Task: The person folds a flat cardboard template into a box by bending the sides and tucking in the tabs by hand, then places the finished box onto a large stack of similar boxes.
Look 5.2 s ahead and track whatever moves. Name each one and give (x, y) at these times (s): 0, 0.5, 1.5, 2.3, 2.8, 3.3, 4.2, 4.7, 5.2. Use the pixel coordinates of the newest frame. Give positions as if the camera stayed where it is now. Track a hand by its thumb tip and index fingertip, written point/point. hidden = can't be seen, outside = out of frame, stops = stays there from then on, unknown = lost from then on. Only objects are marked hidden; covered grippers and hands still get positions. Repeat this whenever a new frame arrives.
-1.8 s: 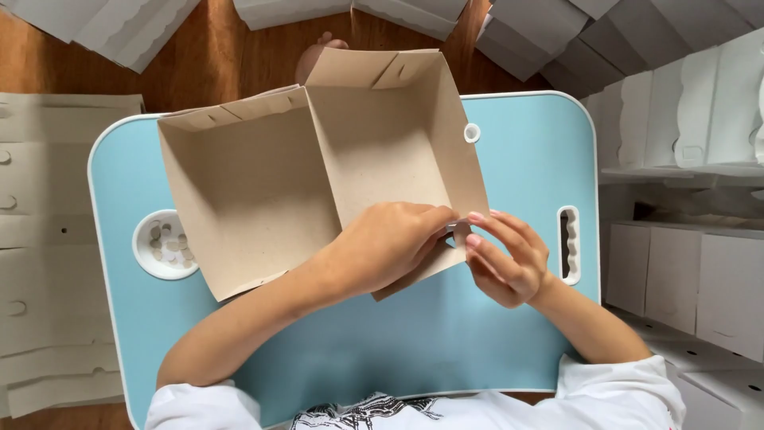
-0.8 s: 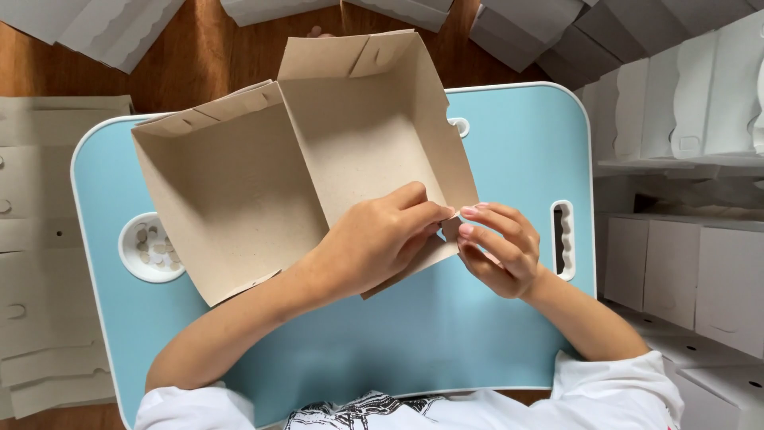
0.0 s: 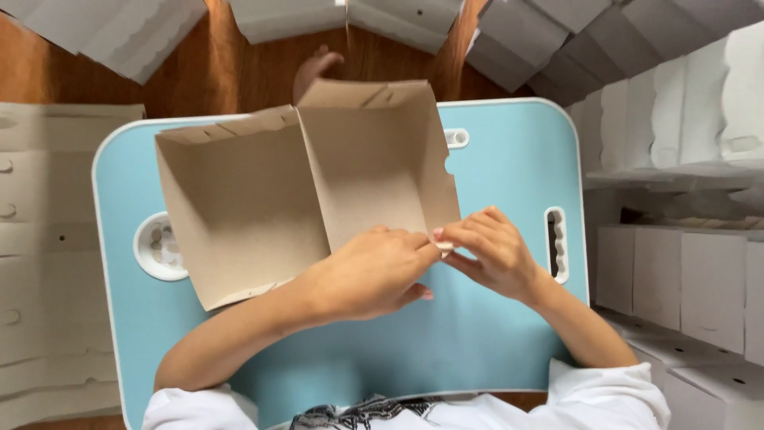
white cardboard box with brown interior: (313, 191) (403, 247) (434, 289) (420, 234) (415, 236) (398, 276) outside outside outside
left hand: (429, 295)/(418, 269) (375, 350)/(397, 367) (299, 351)/(302, 308) (346, 215)/(332, 199) (343, 217)/(334, 173) (334, 278)/(330, 167) outside outside (695, 427)/(748, 420)
right hand: (436, 246)/(436, 233) (569, 185)/(589, 162) (510, 312)/(529, 269) (483, 232)/(503, 183) (475, 227)/(488, 177) (515, 259)/(488, 240) outside outside outside

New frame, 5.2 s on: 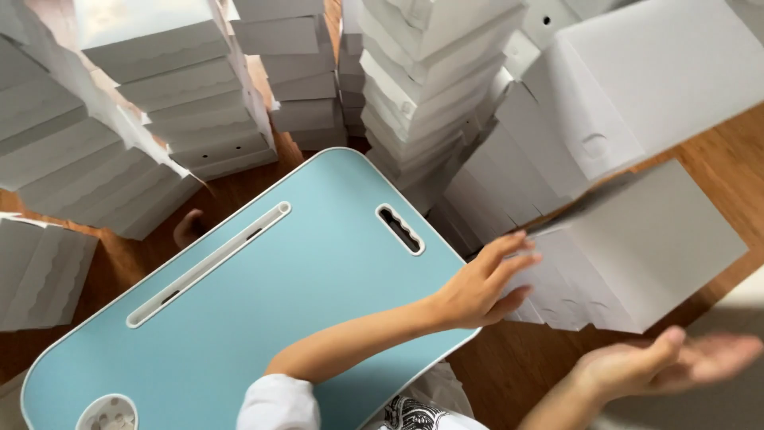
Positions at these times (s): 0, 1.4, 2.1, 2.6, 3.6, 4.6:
flat brown cardboard box template: hidden outside outside outside outside (110, 368)
left hand: (527, 287)/(537, 258) outside outside outside outside (245, 399)/(212, 351)
right hand: (680, 330)/(757, 349) outside outside outside outside (249, 376)/(222, 365)

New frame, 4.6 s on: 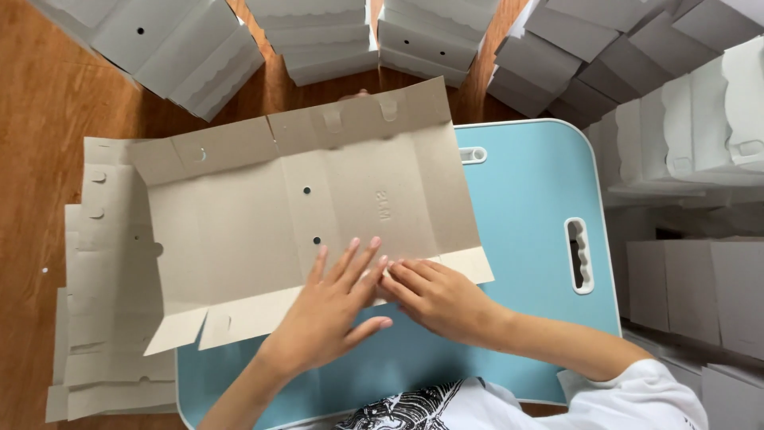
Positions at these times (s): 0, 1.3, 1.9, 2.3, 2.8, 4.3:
flat brown cardboard box template: (304, 217) (297, 208) (300, 211) (304, 218) (300, 224) (303, 186)
left hand: (391, 322)/(386, 260) (412, 302)/(403, 242) (412, 302)/(403, 245) (414, 316)/(405, 251) (409, 311)/(411, 258) (369, 239)/(369, 156)
right hand: (396, 300)/(383, 277) (439, 241)/(440, 226) (470, 237)/(481, 173) (475, 244)/(469, 147) (447, 220)/(373, 186) (430, 258)/(420, 183)

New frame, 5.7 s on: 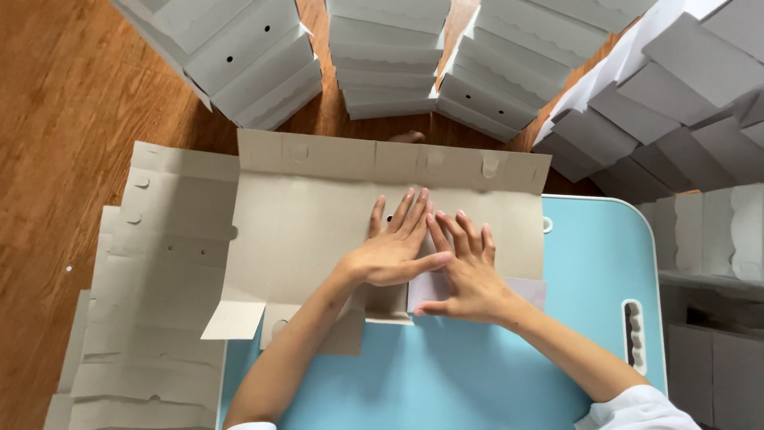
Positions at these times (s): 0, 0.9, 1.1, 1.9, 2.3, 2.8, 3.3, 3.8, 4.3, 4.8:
flat brown cardboard box template: (376, 236) (389, 244) (394, 254) (453, 256) (446, 251) (431, 250) (431, 249) (431, 248) (431, 247) (457, 242)
left hand: (451, 260)/(431, 208) (446, 279)/(440, 221) (452, 282)/(446, 225) (451, 237)/(462, 222) (455, 284)/(471, 250) (434, 274)/(456, 235) (434, 274)/(450, 234) (447, 271)/(453, 234) (437, 270)/(448, 231) (444, 303)/(479, 274)
right hand: (415, 317)/(430, 219) (457, 326)/(458, 275) (479, 336)/(480, 285) (463, 321)/(454, 318) (462, 325)/(452, 317) (432, 328)/(445, 273) (431, 331)/(442, 265) (451, 328)/(466, 256) (430, 330)/(443, 254) (480, 316)/(488, 277)

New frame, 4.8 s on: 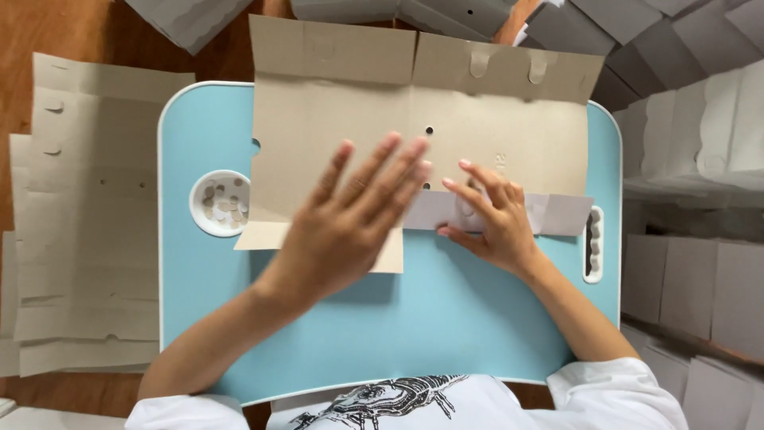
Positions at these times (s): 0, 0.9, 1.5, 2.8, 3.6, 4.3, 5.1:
flat brown cardboard box template: (415, 149) (427, 152) (424, 144) (404, 139) (424, 137) (415, 128) (409, 136)
left hand: (394, 203)/(430, 166) (330, 219)/(346, 182) (330, 217)/(320, 154) (330, 226)/(310, 148) (335, 232)/(323, 153) (303, 221)/(290, 139) (218, 172)/(266, 122)
right hand: (440, 229)/(448, 185) (393, 293)/(361, 219) (393, 227)/(378, 184) (313, 225)/(290, 125) (406, 229)/(350, 162) (381, 209)/(315, 160) (293, 213)/(275, 150)

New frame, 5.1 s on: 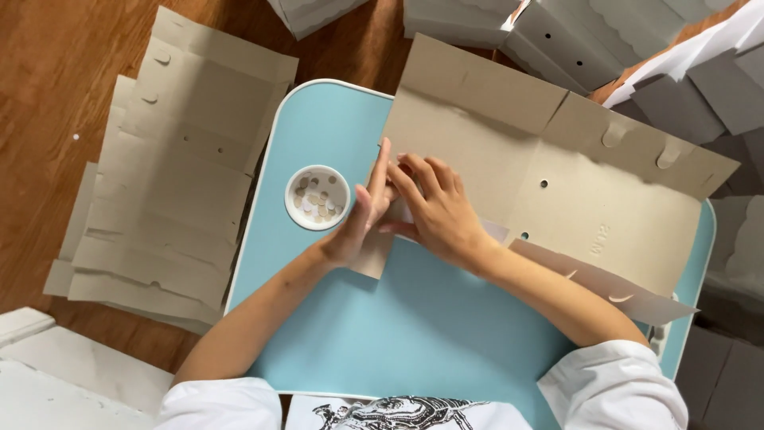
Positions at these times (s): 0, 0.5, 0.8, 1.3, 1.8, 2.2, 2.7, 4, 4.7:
flat brown cardboard box template: (531, 189) (530, 187) (533, 174) (533, 167) (532, 170) (533, 172) (550, 174) (482, 283) (552, 304)
left hand: (355, 186)/(391, 139) (311, 150)/(381, 135) (380, 179)/(380, 130) (387, 224)/(398, 199) (384, 216)/(406, 160) (383, 222)/(407, 125) (389, 213)/(416, 119) (545, 157)/(518, 107) (637, 219)/(669, 179)
right hand: (380, 226)/(385, 165) (383, 258)/(377, 248) (406, 206)/(399, 190) (404, 221)/(402, 202) (409, 227)/(415, 189) (393, 227)/(397, 178) (484, 237)/(488, 157) (600, 265)/(649, 233) (692, 260)/(710, 212)

